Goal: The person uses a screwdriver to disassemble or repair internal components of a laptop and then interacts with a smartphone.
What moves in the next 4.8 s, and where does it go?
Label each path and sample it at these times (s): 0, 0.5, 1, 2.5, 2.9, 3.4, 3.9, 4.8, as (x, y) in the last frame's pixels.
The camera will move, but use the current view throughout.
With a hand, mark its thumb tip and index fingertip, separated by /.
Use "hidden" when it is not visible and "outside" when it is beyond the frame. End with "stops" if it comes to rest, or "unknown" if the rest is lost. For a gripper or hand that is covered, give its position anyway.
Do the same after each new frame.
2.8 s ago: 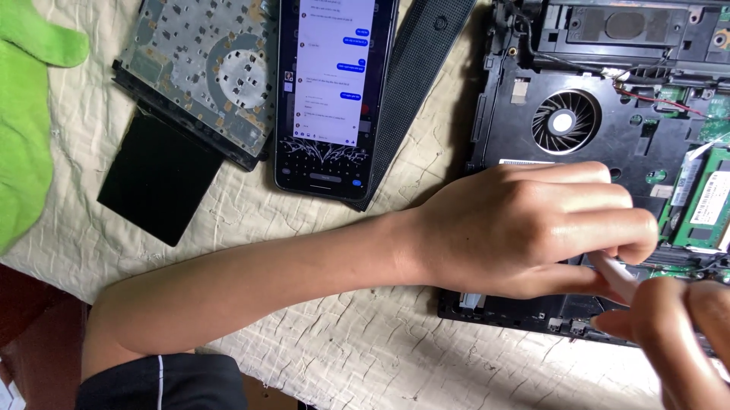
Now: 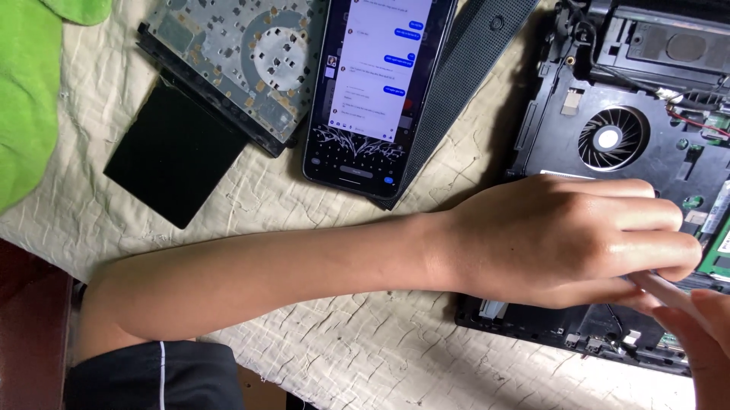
small white-handled screwdriver: (667, 293) (670, 298) (671, 302) (416, 216) (424, 221) (425, 222) (431, 218) (433, 209)
left hand: (668, 286)/(652, 274) (647, 252)/(674, 276) (541, 237)/(591, 220) (267, 214)/(304, 149) (270, 221)/(299, 150) (256, 186)/(247, 143) (268, 198)/(265, 132) (296, 220)/(298, 135)

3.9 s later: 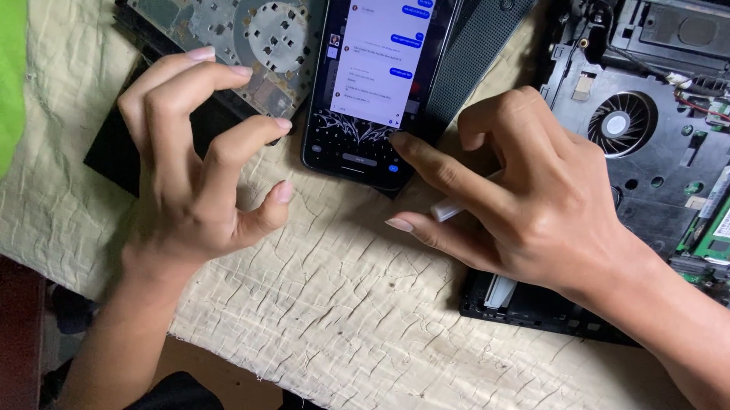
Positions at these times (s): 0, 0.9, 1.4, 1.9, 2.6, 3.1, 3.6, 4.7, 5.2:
small white-handled screwdriver: (449, 208) (450, 199) (433, 184) (434, 198) (428, 201) (431, 203) (448, 227) (433, 212) (435, 208)
left hand: (281, 190)/(272, 118) (308, 213)/(307, 122) (327, 224)/(318, 120) (317, 232)/(313, 124) (311, 233)/(305, 124) (305, 227)/(298, 124) (329, 234)/(334, 120) (308, 231)/(309, 129) (300, 231)/(320, 130)
right hand: (391, 212)/(401, 132) (386, 213)/(402, 115) (379, 229)/(388, 106) (386, 241)/(390, 127) (377, 239)/(369, 130) (383, 238)/(379, 132) (392, 242)/(398, 148) (391, 239)/(378, 142) (388, 232)/(392, 134)

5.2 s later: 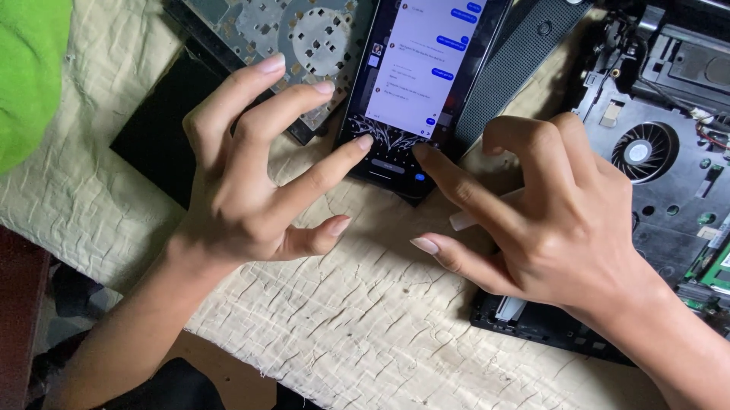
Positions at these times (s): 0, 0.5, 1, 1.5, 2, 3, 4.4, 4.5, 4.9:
small white-handled screwdriver: (467, 219) (473, 207) (481, 205) (457, 224) (463, 220) (453, 214) (501, 192) stops
left hand: (343, 232)/(362, 135) (335, 230)/(341, 127) (332, 227)/(337, 138) (370, 252)/(387, 137) (368, 249)/(380, 140) (352, 240)/(361, 131) (341, 242)/(344, 126) (342, 241)/(344, 126) (347, 239)/(346, 124)
right hand: (418, 240)/(429, 144) (421, 225)/(434, 127) (417, 235)/(454, 110) (407, 215)/(418, 141) (406, 226)/(426, 138) (413, 243)/(408, 150) (431, 198)/(482, 104) (428, 196)/(475, 101) (429, 206)/(478, 116)

